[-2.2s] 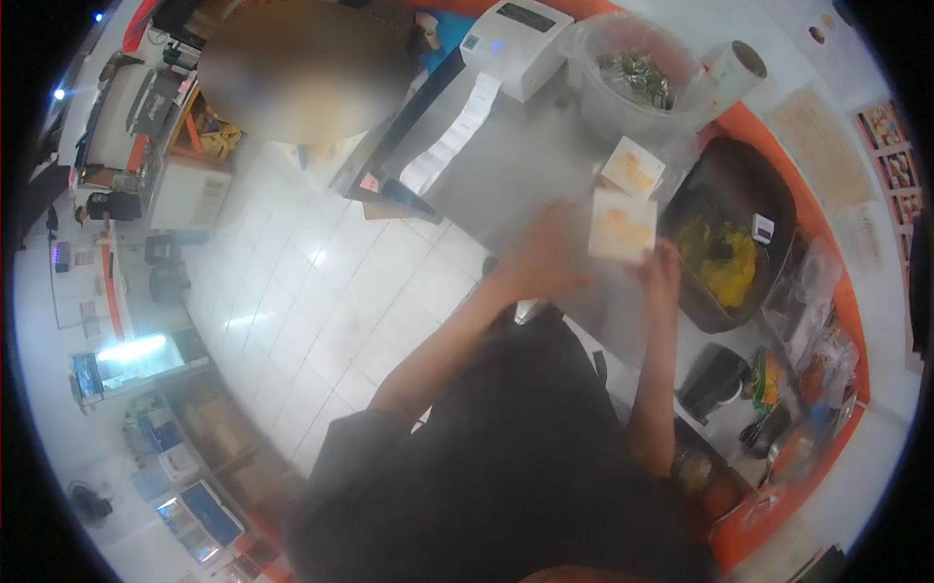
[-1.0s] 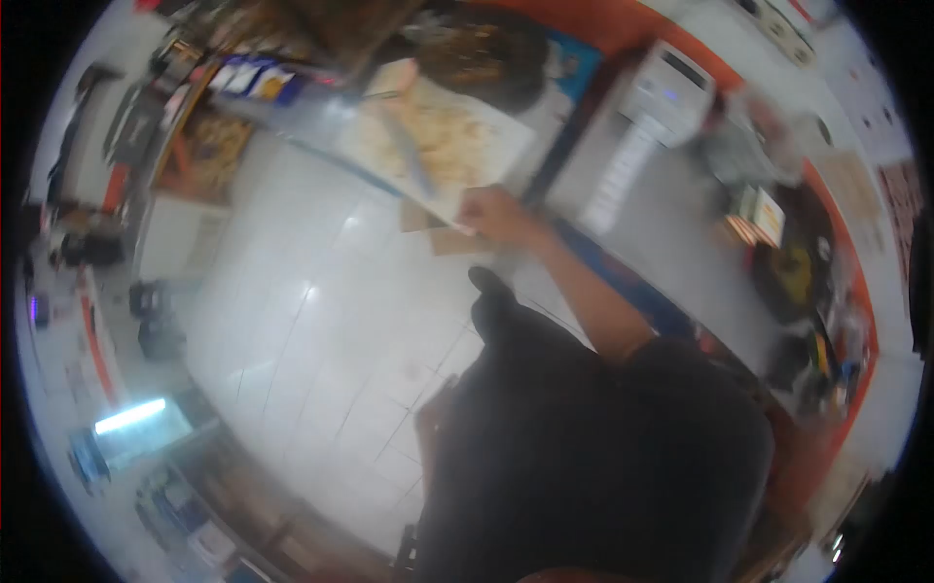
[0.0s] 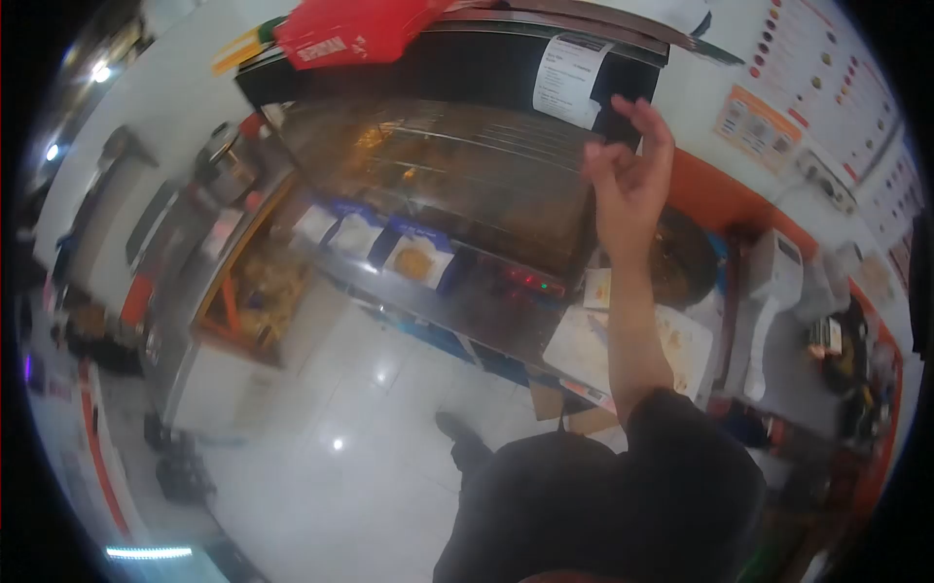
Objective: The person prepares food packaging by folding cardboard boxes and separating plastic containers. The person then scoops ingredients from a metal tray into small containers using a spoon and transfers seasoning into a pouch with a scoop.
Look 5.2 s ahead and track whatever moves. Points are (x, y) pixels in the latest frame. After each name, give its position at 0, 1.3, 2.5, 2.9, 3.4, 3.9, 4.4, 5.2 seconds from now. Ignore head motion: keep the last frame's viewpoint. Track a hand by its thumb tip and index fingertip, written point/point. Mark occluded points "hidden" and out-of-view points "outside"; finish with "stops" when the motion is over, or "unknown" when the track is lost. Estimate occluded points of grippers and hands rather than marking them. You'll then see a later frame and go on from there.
long paper order receipt: (569, 80) (561, 150) hidden hidden hidden hidden (699, 140) hidden
rectangular metal tray with spoon: hidden hidden (361, 150) (368, 151) (326, 167) (307, 195) (437, 275) (326, 266)
left hand: (451, 497)/(451, 494) (285, 181)/(283, 174) (339, 187)/(344, 182) (354, 160)/(359, 159) (324, 190)/(330, 189) (314, 252)/(320, 247) (379, 362)/(388, 353) (298, 430)/(299, 431)
right hand: (587, 143)/(634, 101) (485, 250)/(533, 217) (403, 268)/(408, 259) (340, 263)/(345, 257) (339, 200)/(344, 201) (338, 258)/(339, 259) (457, 338)/(459, 339) (261, 302)/(266, 301)

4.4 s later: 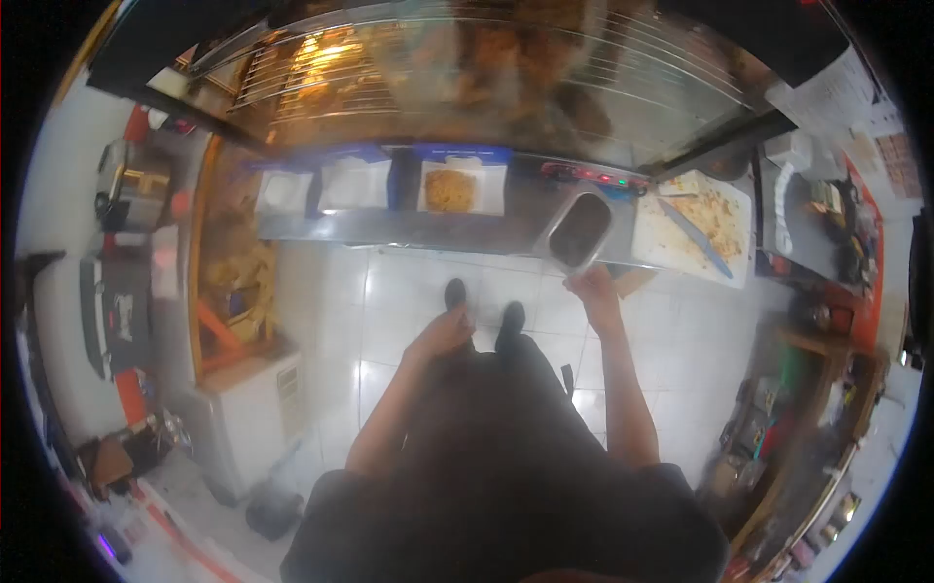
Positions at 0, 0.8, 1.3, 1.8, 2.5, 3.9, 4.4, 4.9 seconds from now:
rectangular metal tray with spoon: (578, 230) (413, 280) hidden hidden hidden hidden hidden hidden
tall stack of clear plastic containers: hidden (132, 237) (132, 237) (132, 237) (135, 254) (113, 308) (127, 371) (126, 386)
left hand: (475, 329)/(473, 312) (373, 418)/(374, 417) (354, 430)/(355, 423) (266, 396)/(275, 394) (198, 374)/(207, 371) (100, 320)/(84, 311) (135, 400)/(143, 385) (127, 405)/(128, 376)
right hand: (577, 277)/(575, 275) (282, 335)/(285, 329) (172, 325)/(169, 321) (121, 244)/(115, 241) (133, 261)/(128, 247) (113, 301)/(108, 294) (112, 364)/(110, 347) (120, 378)/(117, 374)

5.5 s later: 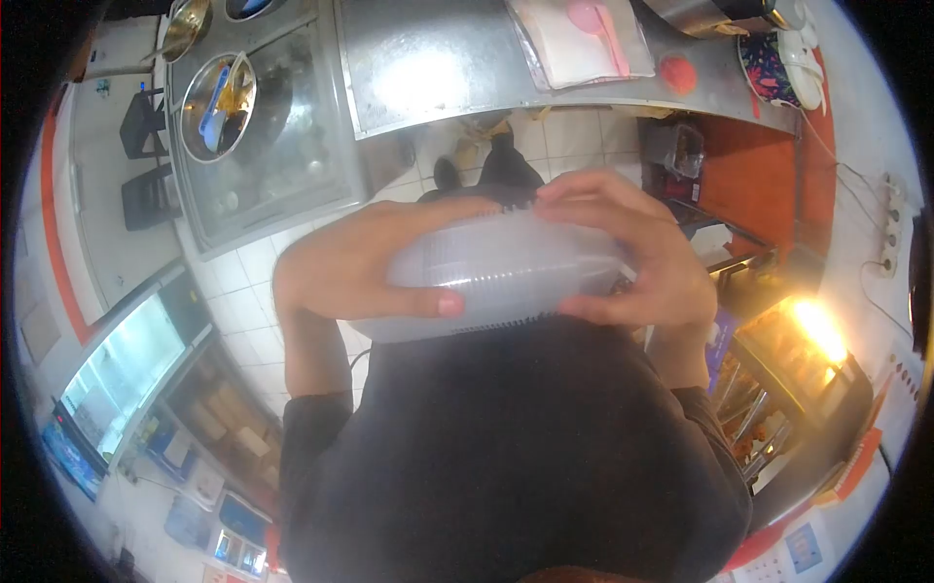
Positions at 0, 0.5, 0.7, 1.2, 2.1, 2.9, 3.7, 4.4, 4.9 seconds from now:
tall stack of clear plastic containers: (499, 273) (502, 251) (499, 246) (456, 198) (331, 101) (278, 118) (254, 155) (237, 152) (204, 127)
small clear plastic container: hidden hidden hidden (622, 149) (454, 57) (454, 57) (454, 57) hidden hidden
small clear plastic container: hidden hidden hidden hidden hidden (374, 126) (466, 51) (396, 59) hidden
left hand: (456, 313)/(484, 204) (460, 297)/(490, 177) (455, 296)/(511, 181) (437, 258)/(487, 132) (288, 114)/(348, 89) (237, 142)/(290, 90) (223, 182)/(249, 135) (213, 180)/(237, 135) (198, 162)/(222, 118)
right hand: (572, 305)/(546, 218) (589, 289)/(553, 210) (585, 283)/(549, 195) (621, 206)/(586, 122) (430, 141)/(415, 91) (345, 169)/(374, 93) (455, 76)/(475, 18) (373, 79)/(384, 25) (264, 148)/(296, 57)

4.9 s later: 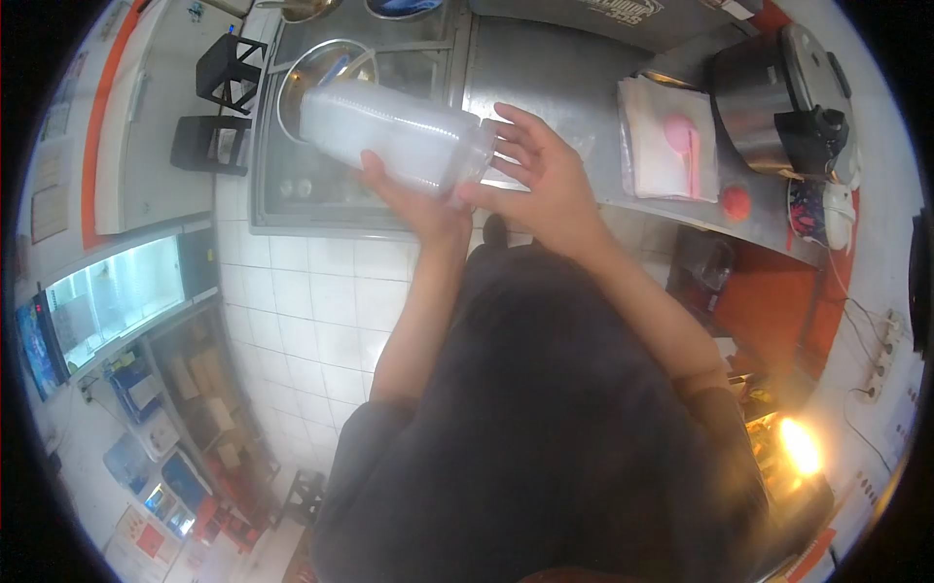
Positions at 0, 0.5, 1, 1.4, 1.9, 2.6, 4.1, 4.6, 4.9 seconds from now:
tall stack of clear plastic containers: (394, 136) (392, 139) (373, 118) (361, 120) (363, 124) (361, 129) (348, 125) (345, 126) (346, 135)
left hand: (362, 162)/(381, 123) (365, 168)/(401, 122) (449, 158)/(356, 123) (430, 154)/(351, 122) (444, 177)/(381, 115) (429, 179)/(377, 126) (441, 194)/(403, 128) (410, 183)/(391, 123) (404, 190)/(397, 131)
right hand: (467, 197)/(498, 115) (454, 186)/(487, 127) (453, 184)/(480, 103) (447, 196)/(477, 107) (448, 200)/(480, 97) (451, 182)/(475, 107) (446, 210)/(463, 114) (432, 210)/(459, 118) (436, 208)/(444, 130)

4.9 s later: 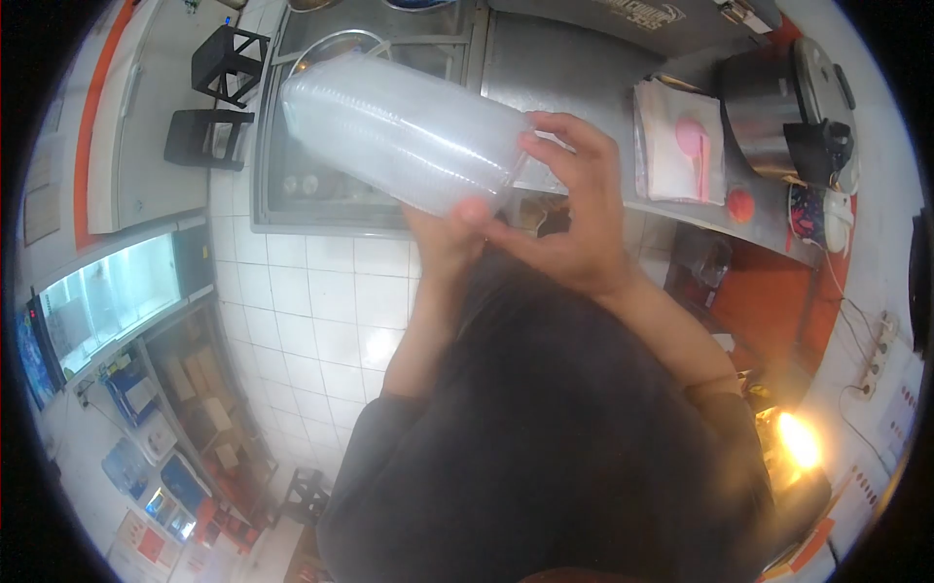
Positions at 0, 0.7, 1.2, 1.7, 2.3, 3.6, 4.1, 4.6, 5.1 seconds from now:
tall stack of clear plastic containers: (406, 136) (420, 132) (429, 126) (521, 106) (731, 124) (718, 53) (718, 53) hidden hidden
small clear plastic container: hidden (602, 145) (602, 136) (603, 132) hidden (623, 118) (712, 216) (654, 455) (588, 552)
small clear plastic container: hidden (548, 210) (595, 141) hidden hidden hidden hidden hidden hidden
left hand: (470, 200)/(442, 132) (475, 189)/(440, 131) (488, 173)/(443, 128) (569, 144)/(478, 101) (754, 128)/(715, 104) (640, 147)/(608, 87) (717, 243)/(713, 205) (659, 462)/(672, 441) (592, 556)/(599, 548)
right hand: (493, 218)/(521, 140) (543, 235)/(576, 163) (591, 157)/(610, 121) (597, 156)/(628, 107) (754, 159)/(755, 105) (713, 138)/(706, 135) (706, 256)/(747, 216) (646, 473)/(685, 473) (586, 561)/(601, 569)

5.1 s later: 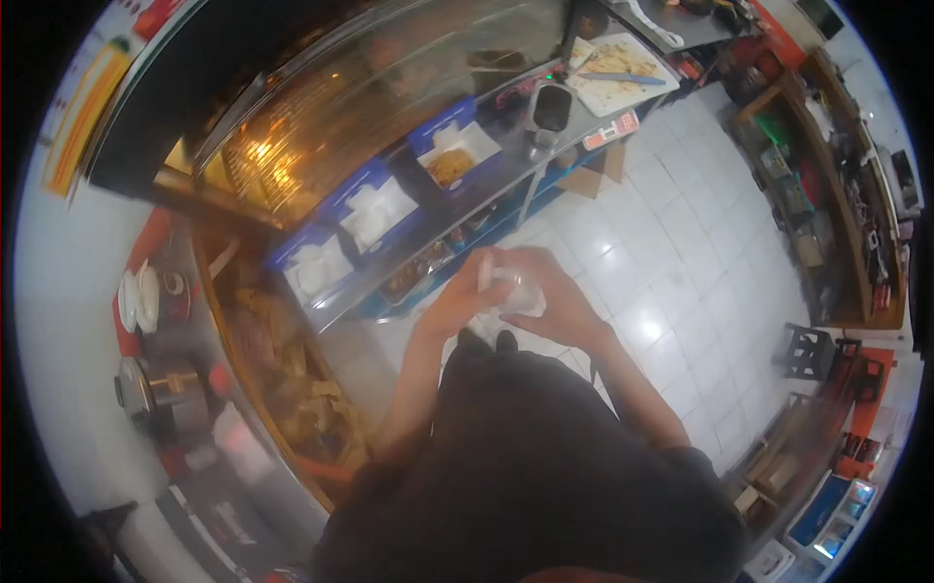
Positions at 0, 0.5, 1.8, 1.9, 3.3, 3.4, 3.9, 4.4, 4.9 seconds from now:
small clear plastic container: (511, 291) (557, 167) (513, 182) (513, 181) (525, 142) stops
small clear plastic container: hidden hidden (620, 91) (614, 89) (604, 85) (598, 91) (627, 87) (625, 90) (589, 80)
small clear plastic container: hidden hidden hidden hidden hidden hidden hidden (649, 81) (670, 78)
left hand: (506, 286)/(503, 256) (578, 152)/(569, 128) (539, 164)/(509, 142) (534, 168)/(506, 140) (557, 119)/(543, 111) (579, 94)/(567, 90) (614, 83)/(611, 82) (618, 84)/(618, 84) (606, 88)/(601, 78)
right hand: (510, 315)/(511, 254) (584, 162)/(586, 111) (632, 107)/(621, 75) (626, 106)/(618, 75) (618, 101)/(607, 79) (618, 99)/(603, 75) (641, 103)/(625, 73) (644, 93)/(636, 66) (674, 80)/(675, 74)

